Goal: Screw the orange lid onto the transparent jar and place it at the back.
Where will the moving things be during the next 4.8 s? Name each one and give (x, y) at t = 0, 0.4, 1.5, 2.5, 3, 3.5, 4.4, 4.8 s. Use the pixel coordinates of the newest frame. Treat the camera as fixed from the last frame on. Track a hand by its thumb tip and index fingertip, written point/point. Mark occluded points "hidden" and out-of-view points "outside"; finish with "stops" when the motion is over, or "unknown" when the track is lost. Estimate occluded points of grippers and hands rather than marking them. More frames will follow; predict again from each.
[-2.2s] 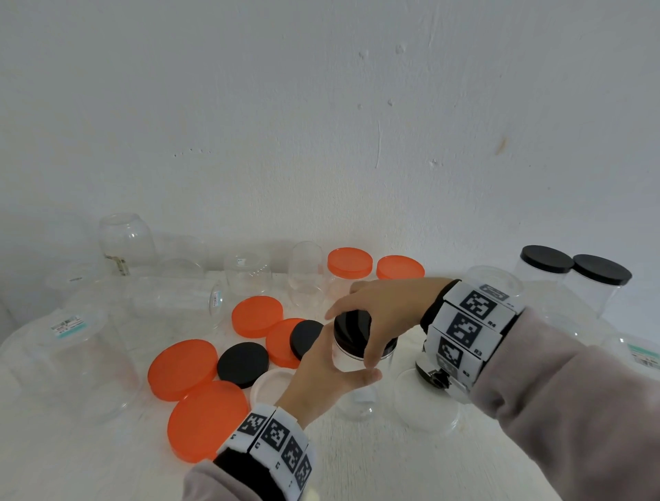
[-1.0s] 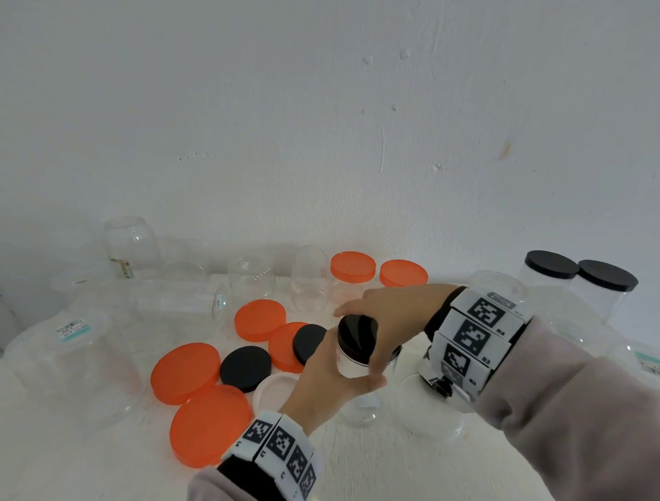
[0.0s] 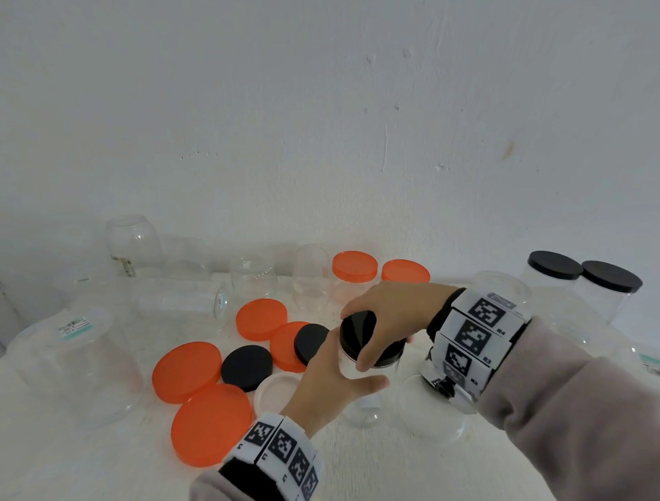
right hand: (352, 365)/(339, 324) (366, 372)/(329, 326) (359, 371)/(334, 318) (346, 362)/(347, 322) (364, 371)/(336, 320) (372, 376)/(334, 320) (359, 372)/(341, 318) (366, 374)/(336, 315)

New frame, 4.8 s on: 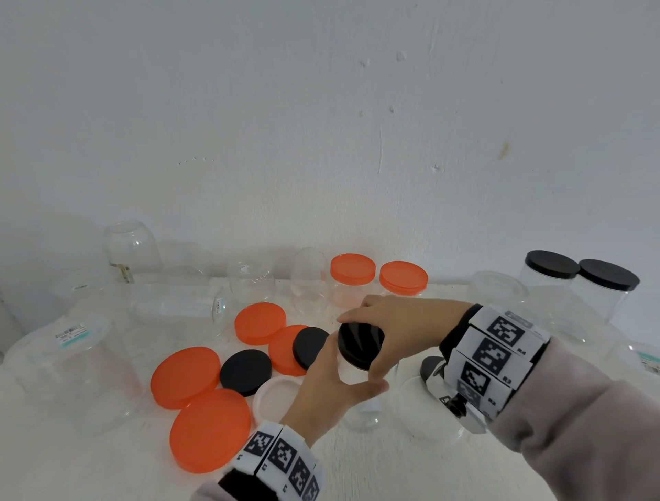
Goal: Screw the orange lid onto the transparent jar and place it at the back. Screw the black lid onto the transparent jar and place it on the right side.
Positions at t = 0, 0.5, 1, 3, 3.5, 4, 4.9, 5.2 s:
glossy black lid: (368, 346) (368, 344) (368, 343) (495, 243) (505, 247) stops
medium transparent jar: (365, 391) (365, 391) (366, 392) (491, 270) (499, 274) stops
short wide transparent jar: hidden hidden (443, 316) (443, 316) (443, 316) (443, 316) (429, 310) (401, 316)
right hand: (364, 376)/(334, 318) (353, 371)/(347, 325) (347, 367)/(348, 315) (494, 256)/(497, 242) (488, 264)/(490, 249) (432, 301)/(440, 275) (411, 324)/(432, 279) (393, 335)/(420, 290)

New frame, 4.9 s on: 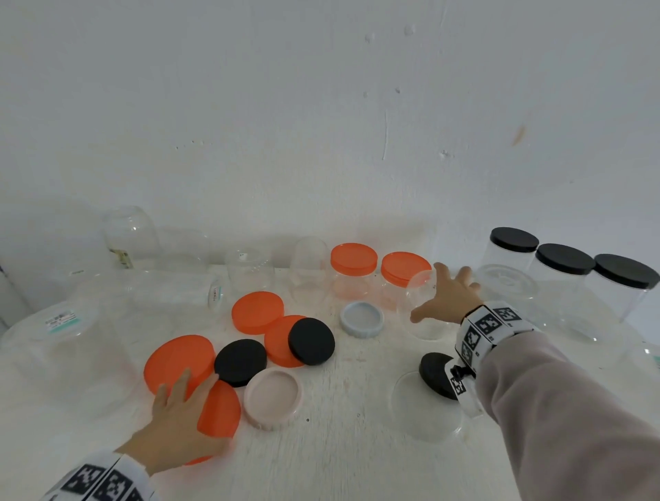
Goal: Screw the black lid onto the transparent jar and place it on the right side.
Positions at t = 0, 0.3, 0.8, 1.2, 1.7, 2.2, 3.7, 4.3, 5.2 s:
large orange lid: (201, 421) (196, 421) (227, 390) (277, 370) (303, 364) (337, 369) (343, 382) stops
short wide transparent jar: (430, 304) (400, 310) (359, 360) (347, 367) (348, 374) (353, 398) (343, 410) stops
left hand: (233, 438)/(214, 370) (227, 442)/(214, 375) (259, 402)/(235, 348) (302, 359)/(284, 325) (328, 355)/(307, 319) (368, 385)/(327, 322) (350, 424)/(326, 348) stops
right hand: (411, 318)/(436, 271) (391, 330)/(422, 283) (362, 368)/(386, 340) (343, 390)/(368, 347) (348, 412)/(363, 343) (361, 434)/(361, 364) (334, 419)/(315, 340) (365, 409)/(304, 355) (335, 420)/(317, 347)

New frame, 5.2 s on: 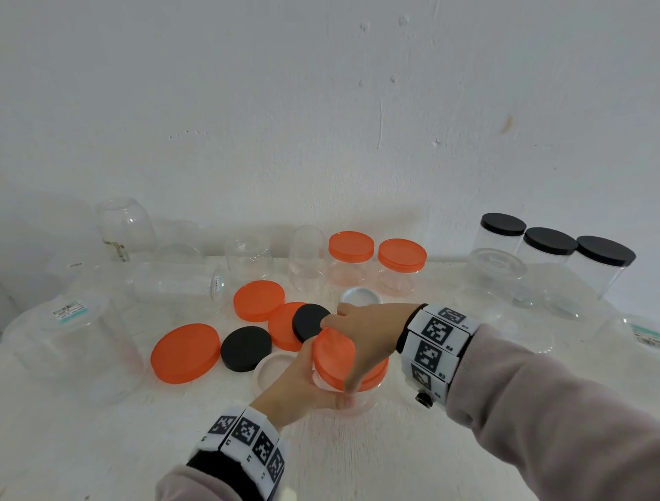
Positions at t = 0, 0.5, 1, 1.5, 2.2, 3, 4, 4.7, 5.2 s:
right hand: (345, 394)/(323, 329) (325, 389)/(338, 336) (367, 388)/(312, 338) (361, 393)/(306, 343) (354, 398)/(308, 340) (370, 394)/(316, 339) (340, 398)/(317, 333) (323, 381)/(339, 331) (335, 396)/(325, 327)

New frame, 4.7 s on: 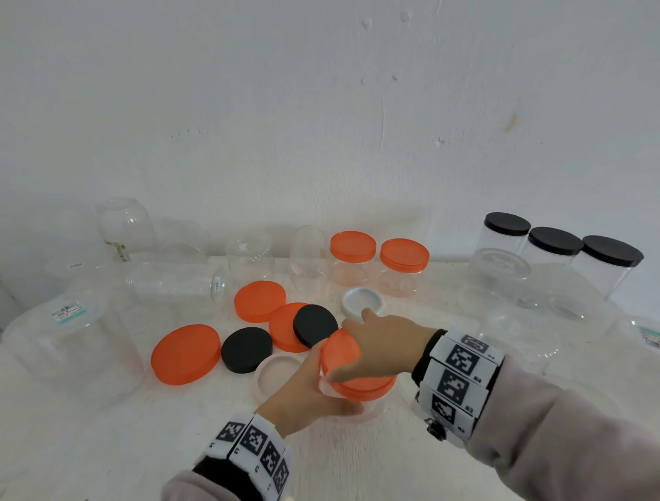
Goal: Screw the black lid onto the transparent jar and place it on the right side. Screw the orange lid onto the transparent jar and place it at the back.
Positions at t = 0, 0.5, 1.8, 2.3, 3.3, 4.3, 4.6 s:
large orange lid: (357, 366) (358, 367) (356, 367) (358, 364) (419, 278) (418, 270) (418, 270)
short wide transparent jar: (355, 395) (354, 395) (353, 396) (353, 393) (412, 302) stops
pale pink lid: (279, 378) (279, 378) (279, 378) (279, 378) (285, 374) (257, 331) (260, 333)
left hand: (363, 407)/(342, 335) (363, 406)/(336, 333) (364, 407)/(335, 334) (358, 410)/(340, 335) (289, 342)/(277, 323) (278, 345)/(271, 314) (279, 344)/(270, 314)
right hand: (324, 384)/(341, 332) (337, 399)/(327, 328) (333, 395)/(331, 326) (328, 390)/(339, 323) (391, 285)/(416, 258) (292, 262)/(325, 248) (300, 247)/(325, 246)

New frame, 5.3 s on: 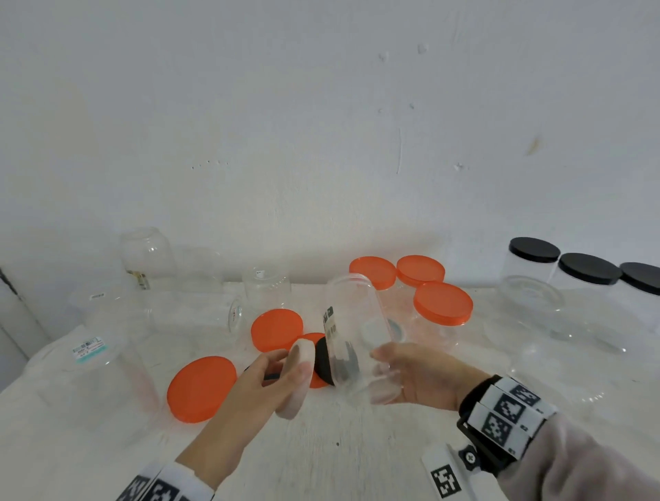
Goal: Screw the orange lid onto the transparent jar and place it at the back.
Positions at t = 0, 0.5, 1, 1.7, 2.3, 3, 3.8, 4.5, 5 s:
pale pink lid: (296, 378) (320, 332) (362, 337) (396, 354) (382, 358) (379, 361) (379, 365) (379, 361) (379, 359)
tall transparent jar: (360, 339) (369, 370) (380, 385) (387, 396) (376, 406) stops
left hand: (310, 361)/(300, 349) (333, 318)/(313, 301) (389, 347)/(352, 302) (426, 390)/(374, 292) (398, 413)/(367, 345) (401, 411)/(365, 340) (400, 408)/(364, 340) (401, 409)/(368, 342) (403, 410)/(369, 343)
right hand: (370, 362)/(364, 361) (372, 444)/(378, 373) (376, 432)/(387, 336) (378, 427)/(393, 330) (376, 392)/(335, 322) (378, 402)/(333, 324) (384, 402)/(334, 334) (360, 393)/(344, 322) (352, 383)/(348, 318)

